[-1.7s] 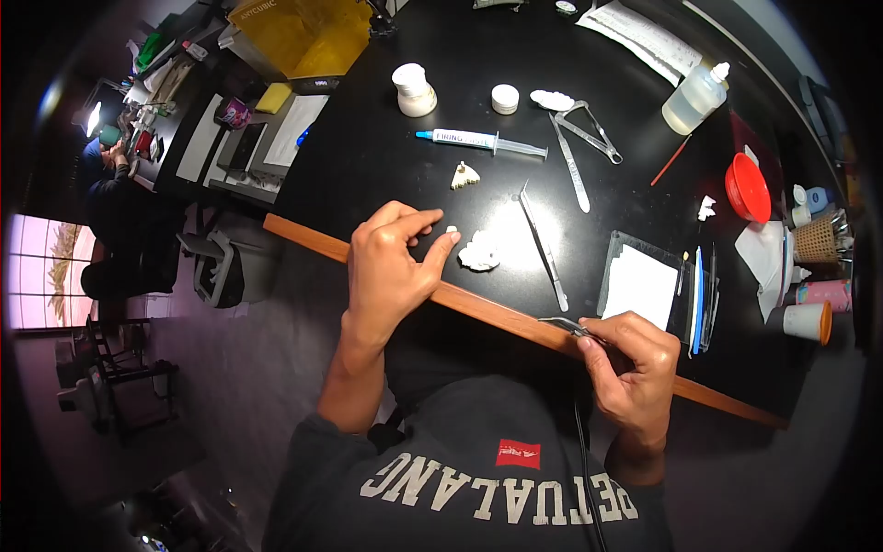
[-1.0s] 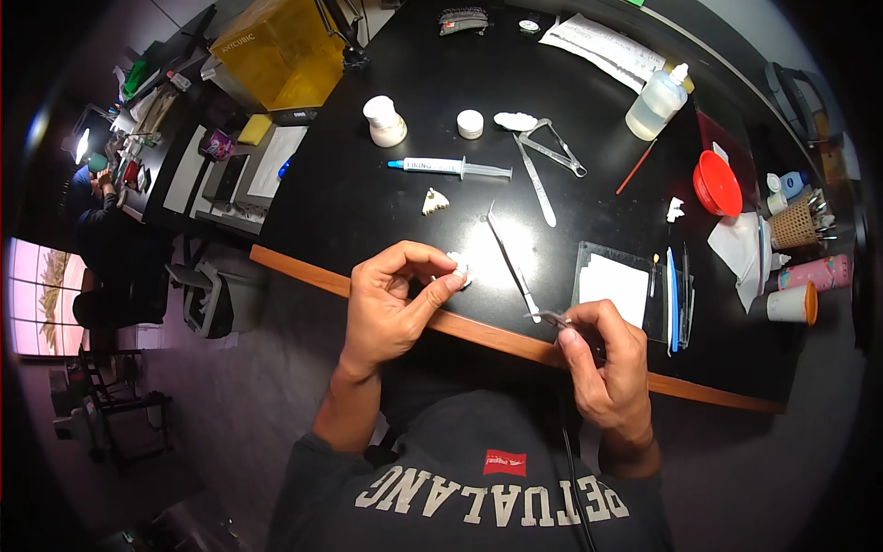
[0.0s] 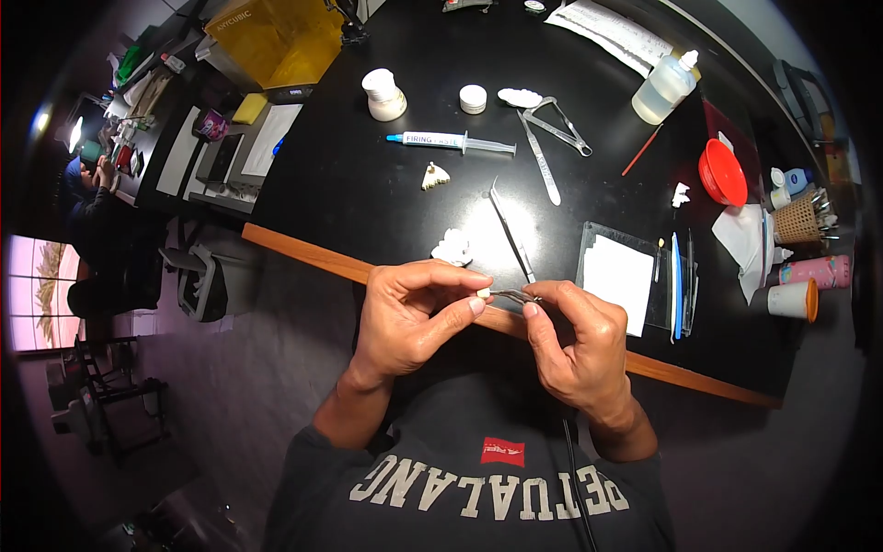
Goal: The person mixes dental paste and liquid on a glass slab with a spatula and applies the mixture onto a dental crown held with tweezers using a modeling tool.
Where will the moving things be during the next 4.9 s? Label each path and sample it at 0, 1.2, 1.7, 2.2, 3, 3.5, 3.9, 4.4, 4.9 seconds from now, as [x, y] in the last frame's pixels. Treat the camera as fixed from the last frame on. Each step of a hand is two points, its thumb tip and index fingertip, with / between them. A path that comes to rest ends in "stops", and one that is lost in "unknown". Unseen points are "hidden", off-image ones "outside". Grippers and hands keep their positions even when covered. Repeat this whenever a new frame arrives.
small ivory dental crown: [484, 293] [480, 304] [485, 328] [479, 329] [480, 323] [479, 316] [478, 302] [421, 275] [409, 249]
curved locking tweezers with dark handle: [520, 297] [518, 304] [523, 322] [518, 323] [518, 320] [515, 317] [514, 309] [460, 285] [445, 264]
left hand: [475, 303]/[485, 284] [472, 311]/[472, 263] [472, 331]/[480, 282] [467, 335]/[477, 282] [470, 332]/[477, 284] [469, 323]/[476, 281] [462, 308]/[459, 261] [380, 218]/[382, 196] [366, 179]/[361, 163]
right hand: [525, 306]/[530, 295] [513, 311]/[526, 292] [508, 332]/[528, 302] [523, 329]/[521, 295] [526, 328]/[521, 295] [520, 326]/[517, 292] [523, 320]/[518, 282] [470, 311]/[468, 285] [452, 282]/[461, 265]

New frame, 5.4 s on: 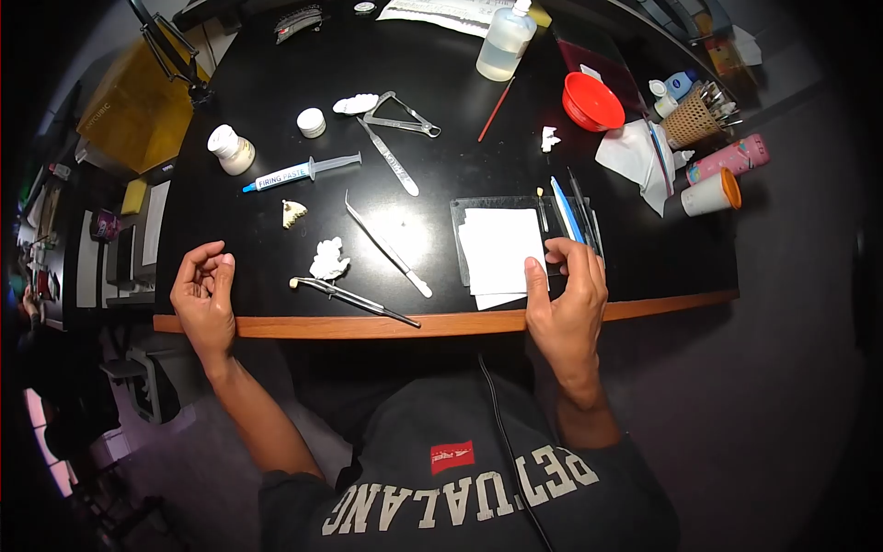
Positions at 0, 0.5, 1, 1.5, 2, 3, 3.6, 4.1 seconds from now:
stack of white square tissues: [502, 254] [500, 221] [491, 140] stops
white-lidded powder jar: [232, 150] [232, 150] [232, 150] [233, 150] [180, 219] [390, 313] [434, 303] [453, 311]
blue plastic spatula: [566, 210] [566, 210] [566, 210] [566, 210] [573, 227] [561, 225] [557, 284] [548, 298]
left hand: [228, 255]/[220, 243] [223, 257]/[216, 246] [216, 242]/[205, 221] [231, 148]/[220, 135] [143, 232]/[166, 182] [359, 310]/[399, 276] [420, 270]/[433, 286] [448, 275]/[456, 294]
right hand: [530, 263]/[545, 244] [539, 228]/[544, 209] [560, 137]/[568, 128] [627, 220]/[628, 221] [581, 224]/[583, 219] [574, 234]/[575, 220] [574, 301]/[544, 267] [562, 310]/[525, 292]

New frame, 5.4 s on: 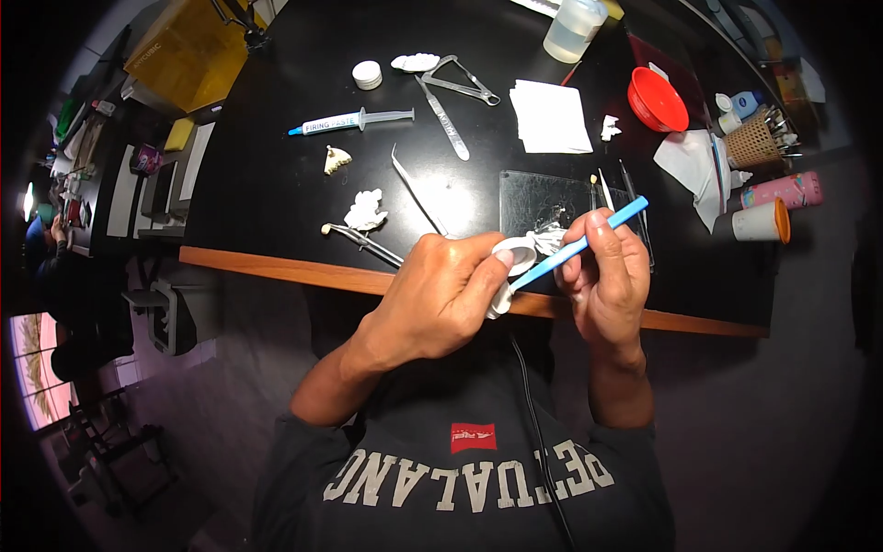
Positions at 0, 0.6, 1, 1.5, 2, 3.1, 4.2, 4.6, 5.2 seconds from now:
white-lidded powder jar: [501, 293] [272, 203] [236, 208] [258, 194] [294, 80] [311, 70] stops
blue plastic spatula: [575, 246] [571, 306] [568, 310] [585, 307] [594, 308] [616, 303] [614, 301] [586, 301] [591, 300]
clear plastic dropper bottle: [574, 28] [574, 28] [574, 28] [574, 28] [574, 28] [590, 38] [573, 33] [572, 34] [540, 57]
left hand: [502, 254]/[496, 280] [266, 200]/[243, 145] [250, 200]/[221, 183] [279, 191]/[249, 165] [308, 84]/[284, 70] outside [530, 49]/[521, 1] [595, 41]/outside [560, 106]/[584, 26]
right hand: [600, 214]/[569, 240] [562, 300]/[566, 285] [557, 311]/[559, 293] [576, 307]/[580, 290] [588, 312]/[594, 295] [618, 307]/[618, 290] [613, 300]/[619, 284] [583, 299]/[586, 287] [588, 295]/[594, 283]

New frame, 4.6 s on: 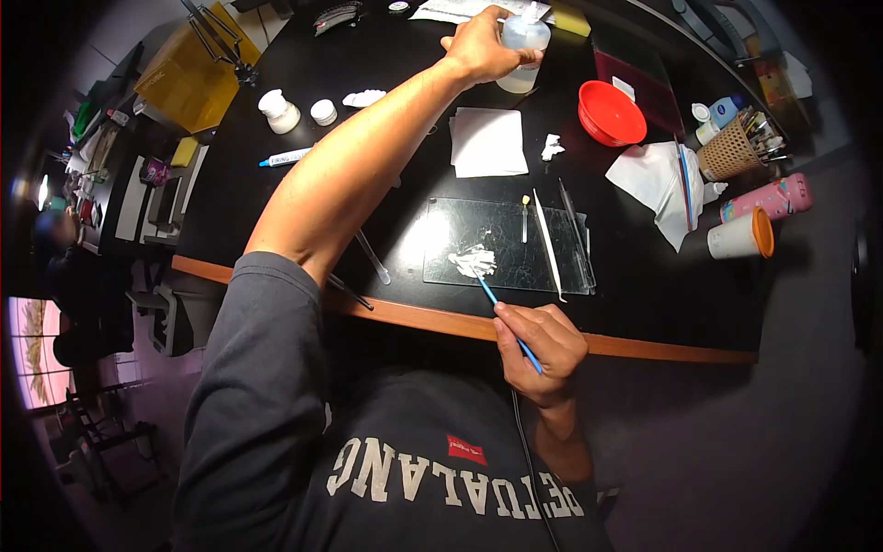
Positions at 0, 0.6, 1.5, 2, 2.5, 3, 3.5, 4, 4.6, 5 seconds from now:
blue plastic spatula: [508, 322] [514, 320] [523, 321] [524, 321] [515, 319] [497, 325] [510, 320] [521, 315] [509, 307] [503, 292]
clear plastic dropper bottle: [521, 55] [437, 86] [442, 245] [442, 244] [422, 203] [430, 53] [447, 47] [429, 54] [409, 80] [409, 80]
left hand: [538, 60]/[500, 18] [443, 131]/[473, 47] [396, 252]/[458, 221] [394, 250]/[457, 222] [403, 231]/[462, 166] [456, 6]/outside [460, 43]/[419, 9] [440, 47]/[394, 9] [434, 335]/[437, 318] [435, 322]/[440, 285]
right hand: [501, 319]/[499, 307] [507, 315]/[508, 302] [517, 315]/[520, 304] [518, 317]/[521, 305] [507, 316]/[511, 301] [489, 328]/[487, 309] [511, 323]/[505, 305] [513, 331]/[520, 305] [516, 319]/[515, 308] [510, 310]/[507, 279]

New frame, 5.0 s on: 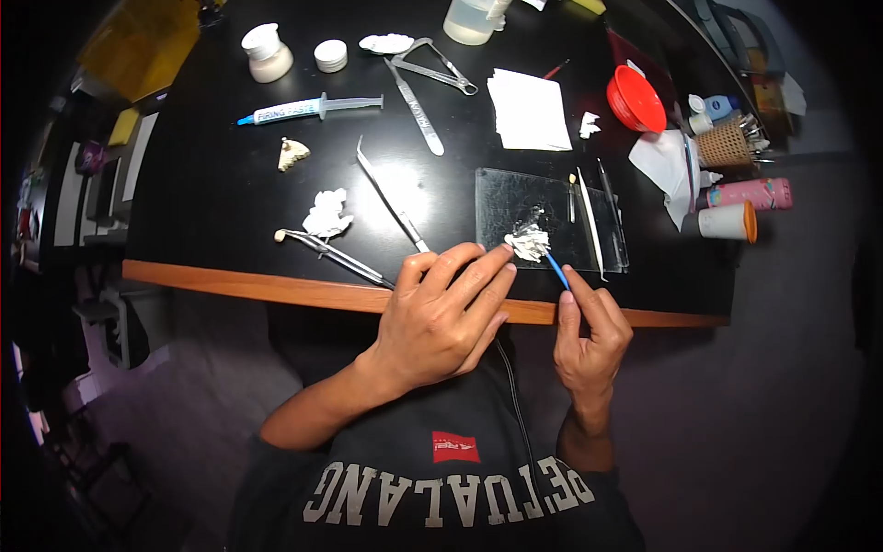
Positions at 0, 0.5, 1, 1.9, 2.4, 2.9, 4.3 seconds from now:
blue plastic spatula: [561, 276] [545, 277] stops
right hand: [567, 294]/[569, 263] [550, 303]/[553, 273] [553, 304]/[556, 276] [555, 308]/[553, 282] [544, 303]/[548, 272] stops

